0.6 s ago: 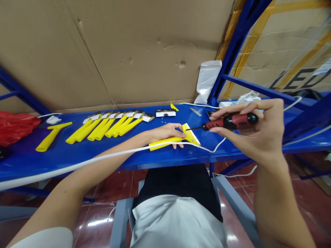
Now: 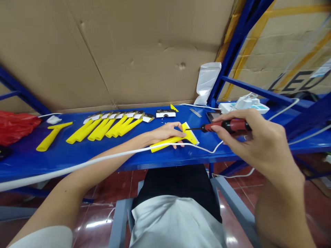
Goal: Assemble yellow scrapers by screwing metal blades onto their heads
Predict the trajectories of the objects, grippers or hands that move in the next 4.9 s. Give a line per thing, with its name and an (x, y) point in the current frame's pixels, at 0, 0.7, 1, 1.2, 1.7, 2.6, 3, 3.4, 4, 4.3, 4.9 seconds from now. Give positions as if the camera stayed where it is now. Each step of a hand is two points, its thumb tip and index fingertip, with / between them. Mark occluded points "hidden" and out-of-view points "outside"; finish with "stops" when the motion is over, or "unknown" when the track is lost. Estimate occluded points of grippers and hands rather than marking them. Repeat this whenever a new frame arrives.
red and black screwdriver: (225, 126) (227, 128) (227, 123) (224, 124) (220, 125) (219, 118) (218, 118) stops
left hand: (190, 135)/(184, 132) (190, 134)/(184, 129) (189, 134)/(183, 129) (189, 134)/(183, 129) (188, 133)/(182, 128) (187, 131)/(180, 127) stops
right hand: (215, 129)/(219, 122) (220, 134)/(222, 124) (218, 130)/(223, 115) (217, 130)/(222, 118) (209, 130)/(217, 118) (206, 128)/(219, 109) (207, 128)/(220, 108) (207, 127)/(217, 112) (206, 125)/(219, 105) (204, 126)/(218, 110) (206, 127)/(217, 109)

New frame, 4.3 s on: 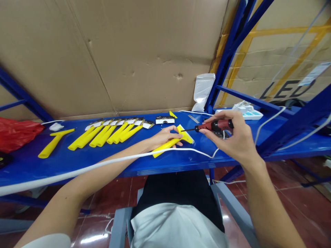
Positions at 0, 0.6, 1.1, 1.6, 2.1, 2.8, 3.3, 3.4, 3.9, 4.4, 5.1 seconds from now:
right hand: (201, 132)/(212, 117) (203, 133)/(211, 116) (199, 132)/(212, 116) (201, 133)/(211, 112) (198, 131)/(209, 116) (198, 131)/(206, 119) (197, 133)/(203, 123) (197, 132)/(205, 122) (201, 130)/(210, 117) (199, 131)/(209, 116) (202, 131)/(212, 122)

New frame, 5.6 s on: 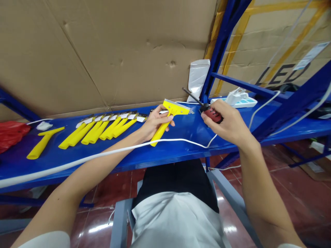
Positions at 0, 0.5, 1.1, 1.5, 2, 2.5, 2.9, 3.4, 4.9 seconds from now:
red and black screwdriver: (207, 110) (208, 110) (240, 97) (239, 95) (212, 108) (252, 94) (284, 89) (283, 90) (273, 92)
yellow scraper with blade: (166, 122) (169, 126) (171, 110) (170, 111) (178, 123) (204, 109) (218, 99) (215, 100) (211, 103)
left hand: (174, 119)/(169, 110) (180, 124)/(177, 115) (169, 110)/(172, 114) (173, 113)/(173, 114) (176, 121)/(180, 135) (160, 115)/(158, 107) (158, 115)/(157, 109) (158, 113)/(160, 111) (159, 114)/(158, 112)
right hand: (202, 115)/(208, 118) (188, 121)/(203, 118) (215, 97)/(226, 109) (214, 99)/(224, 107) (196, 118)/(198, 109) (225, 101)/(228, 100) (245, 93)/(250, 93) (245, 91)/(249, 94) (238, 95)/(241, 96)

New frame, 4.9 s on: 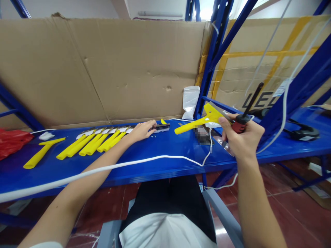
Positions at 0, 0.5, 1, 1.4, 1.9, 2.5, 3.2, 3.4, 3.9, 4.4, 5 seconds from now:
red and black screwdriver: (243, 118) (243, 118) (247, 120) (247, 123) (237, 123) (226, 123) (220, 120) (212, 121) (199, 126) (209, 123) (212, 122)
yellow scraper with blade: (198, 123) (198, 123) (200, 120) (198, 119) (192, 123) (186, 128) (183, 135) (181, 136) (174, 134) (176, 135) (176, 136)
black and white card sleeve: (160, 127) (161, 127) (162, 124) (164, 121) (178, 127) (183, 126) (188, 127) (188, 128) (180, 127) (187, 124) (188, 128)
left hand: (156, 130)/(155, 128) (156, 130)/(155, 128) (156, 125)/(157, 125) (161, 128)/(165, 128) (167, 134)/(172, 136) (168, 136)/(177, 134) (183, 142)/(180, 137) (184, 140)/(181, 137) (179, 132)/(177, 131) (179, 134)/(177, 132) (180, 140)/(177, 132)

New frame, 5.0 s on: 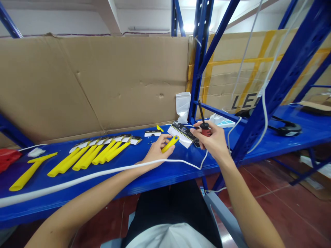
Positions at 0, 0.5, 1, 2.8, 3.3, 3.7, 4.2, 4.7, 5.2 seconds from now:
red and black screwdriver: (204, 126) (209, 126) (209, 127) (209, 127) (208, 127) (200, 127) (212, 123) (200, 128) (196, 130)
yellow scraper with blade: (172, 142) (156, 141) (152, 142) hidden hidden hidden hidden hidden hidden
black and white card sleeve: (182, 134) (160, 122) (154, 122) hidden hidden hidden hidden hidden hidden
yellow scraper handle: (29, 172) (29, 172) (29, 172) (24, 167) (84, 131) (176, 140) (204, 138) (195, 142) (192, 144)
metal blade strip: hidden (179, 132) (179, 132) (179, 132) (179, 132) (179, 132) (179, 132) (179, 130) (174, 123)
left hand: (175, 146)/(172, 138) (160, 127)/(162, 131) (156, 122)/(155, 136) (43, 161)/(34, 167) (86, 126)/(88, 126) (172, 135)/(171, 136) (174, 130)/(173, 131) (181, 134)/(180, 130) (181, 121)/(178, 121)
right hand: (189, 129)/(195, 127) (192, 129)/(194, 129) (193, 128)/(196, 130) (191, 128)/(196, 132) (191, 129)/(195, 132) (187, 131)/(187, 128) (195, 128)/(200, 131) (188, 132)/(193, 134) (186, 134)/(190, 136)

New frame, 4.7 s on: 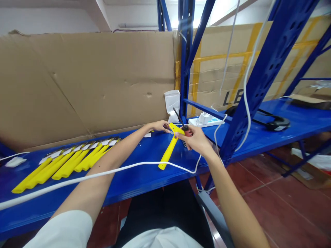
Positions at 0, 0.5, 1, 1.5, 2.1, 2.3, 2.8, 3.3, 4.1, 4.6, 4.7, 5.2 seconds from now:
red and black screwdriver: (185, 128) (182, 130) (180, 130) (184, 128) (184, 128) (186, 127) (188, 126) (198, 123) (208, 121) stops
yellow scraper handle: (171, 146) (169, 148) (159, 152) (158, 151) (163, 151) (165, 150) (166, 152) (170, 149) (182, 146) stops
metal blade strip: (169, 130) (162, 124) (163, 129) (159, 130) (167, 129) (171, 127) (174, 124) (178, 122) (189, 118) stops
small yellow clamp plate: (149, 130) (149, 130) (149, 130) (149, 130) (149, 130) (149, 130) (149, 130) (149, 130) (158, 134) (165, 136) stops
left hand: (171, 134)/(170, 130) (168, 121)/(166, 121) (171, 129)/(169, 130) (168, 131)/(163, 132) (171, 133)/(166, 133) (168, 132)/(164, 135) (171, 130)/(166, 133) (161, 115)/(158, 124) (159, 135)/(162, 134) unknown
right hand: (173, 133)/(179, 134) (171, 136)/(176, 137) (166, 137)/(172, 137) (167, 131)/(176, 137) (170, 130)/(173, 133) (171, 128)/(175, 133) (170, 128)/(175, 131) (179, 122)/(181, 128) (189, 119)/(191, 124) stops

